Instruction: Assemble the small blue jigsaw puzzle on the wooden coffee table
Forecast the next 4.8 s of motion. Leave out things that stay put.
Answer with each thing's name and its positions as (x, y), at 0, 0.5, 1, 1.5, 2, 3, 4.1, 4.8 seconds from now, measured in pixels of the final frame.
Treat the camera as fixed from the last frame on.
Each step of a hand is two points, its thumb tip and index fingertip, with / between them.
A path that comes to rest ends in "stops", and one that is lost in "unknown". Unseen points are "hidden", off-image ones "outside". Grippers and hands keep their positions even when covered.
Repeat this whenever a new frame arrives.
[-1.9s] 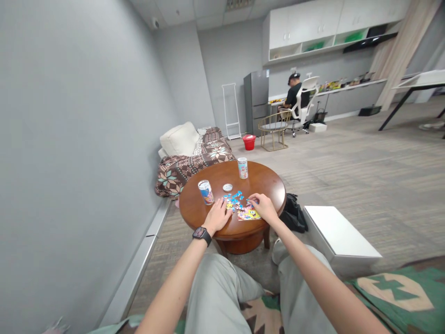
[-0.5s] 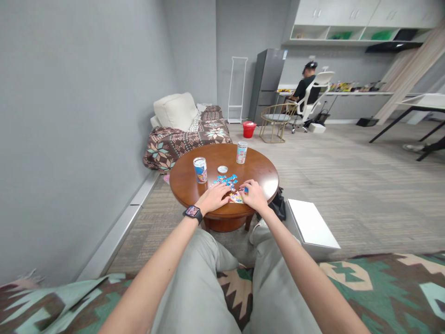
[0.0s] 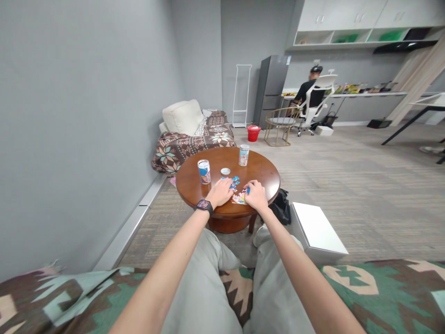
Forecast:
left hand: (232, 190)/(234, 184) (235, 193)/(237, 188) (239, 191)/(239, 192) (243, 191)/(242, 192) (240, 189)/(242, 188) (230, 184)/(233, 183) (240, 203)/(244, 197) (238, 200)/(242, 195)

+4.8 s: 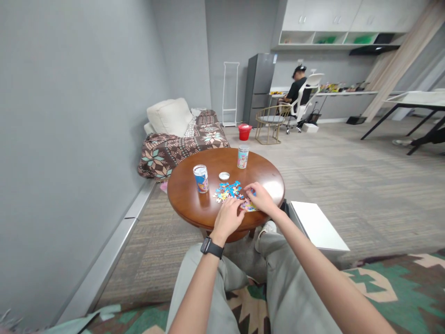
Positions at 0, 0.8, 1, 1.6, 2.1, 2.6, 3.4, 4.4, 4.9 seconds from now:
left hand: (243, 210)/(246, 204) (240, 213)/(243, 203) (240, 210)/(241, 203) (242, 211)/(244, 200) (241, 212)/(243, 200) (237, 207)/(237, 203) (220, 206)/(220, 203) (244, 213)/(242, 210) (236, 202)/(238, 204)
right hand: (248, 192)/(244, 191) (242, 206)/(240, 205) (245, 205)/(242, 204) (244, 211)/(244, 207) (242, 213)/(243, 208) (243, 210)/(242, 207) (243, 207)/(242, 207) (245, 208)/(242, 207) (246, 204)/(243, 204)

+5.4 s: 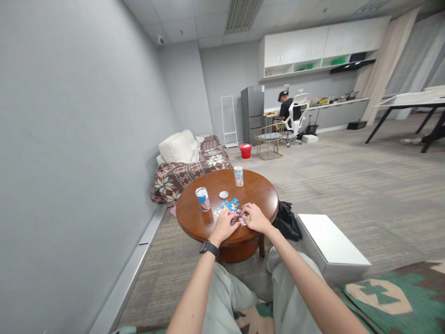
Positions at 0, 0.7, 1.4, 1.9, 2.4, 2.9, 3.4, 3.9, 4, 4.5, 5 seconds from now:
left hand: (239, 223)/(240, 218) (242, 224)/(244, 222) (242, 224)/(242, 221) (242, 224)/(242, 219) (238, 221)/(239, 223) (236, 217)/(235, 217) (230, 214)/(230, 214) (228, 216)/(229, 213) (228, 216)/(229, 214) (232, 217)/(233, 215) (239, 223)/(243, 222)
right hand: (244, 217)/(241, 216) (247, 217)/(243, 217) (244, 217)/(242, 215) (244, 218)/(243, 218) (240, 218)/(242, 218) (241, 218)/(243, 219) (245, 211)/(246, 212) (244, 209)/(243, 211) (239, 207)/(238, 209) (244, 215)/(243, 214) (242, 216)/(240, 215)

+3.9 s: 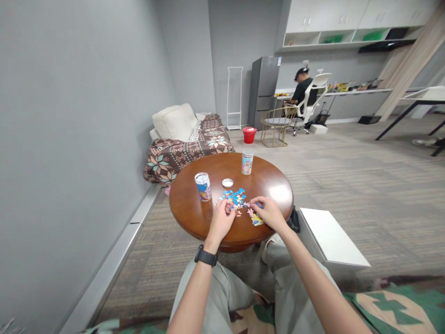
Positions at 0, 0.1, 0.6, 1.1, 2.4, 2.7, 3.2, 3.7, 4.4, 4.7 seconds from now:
left hand: (233, 210)/(234, 207) (233, 210)/(234, 208) (237, 212)/(239, 210) (246, 220)/(251, 218) (245, 213)/(249, 209) (247, 216)/(252, 212) (248, 218)/(252, 213) (232, 206)/(235, 206) (242, 217)/(247, 211) (235, 210)/(241, 207)
right hand: (251, 203)/(250, 205) (246, 200)/(244, 202) (251, 209)/(249, 209) (249, 211)/(247, 209) (252, 216)/(248, 215) (249, 215)/(249, 218) (248, 213)/(247, 214) (251, 211)/(249, 209) (247, 206)/(247, 203) (245, 199)/(241, 198)

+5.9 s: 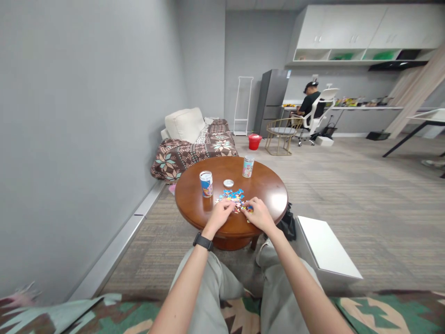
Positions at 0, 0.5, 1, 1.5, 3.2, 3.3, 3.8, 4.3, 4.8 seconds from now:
left hand: (235, 204)/(238, 211) (234, 206)/(236, 211) (229, 207)/(236, 206) (233, 209)/(238, 207) (232, 205)/(232, 199) (233, 202)/(235, 198) (245, 207)/(245, 205) (246, 208)/(247, 207) (241, 202)/(243, 201)
right hand: (243, 209)/(243, 208) (243, 212)/(243, 212) (246, 206)/(245, 205) (255, 204)/(248, 201) (256, 207)/(251, 204) (256, 206)/(252, 203) (251, 208)/(250, 199) (248, 208)/(250, 203) (245, 206)/(244, 204)

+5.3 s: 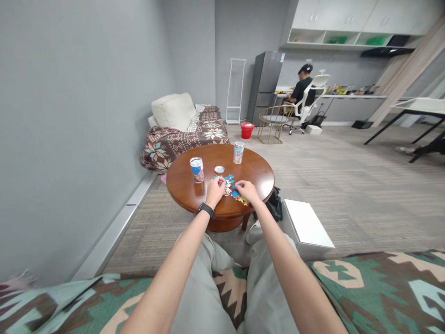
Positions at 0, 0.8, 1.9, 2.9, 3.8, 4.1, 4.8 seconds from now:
partly assembled jigsaw section: (241, 198) (234, 190) (237, 191) (239, 194) (236, 193) stops
left hand: (224, 183)/(226, 183) (226, 186)/(228, 183) (231, 193)/(232, 192) (236, 195)/(236, 192) (226, 184)/(229, 182) (226, 187)/(230, 186) (227, 188)/(230, 188)
right hand: (236, 186)/(233, 187) (231, 193)/(233, 188) (241, 190)/(236, 189) (246, 190)/(239, 191) (237, 192)/(233, 190) (234, 191)/(234, 191) (233, 194)/(232, 192)

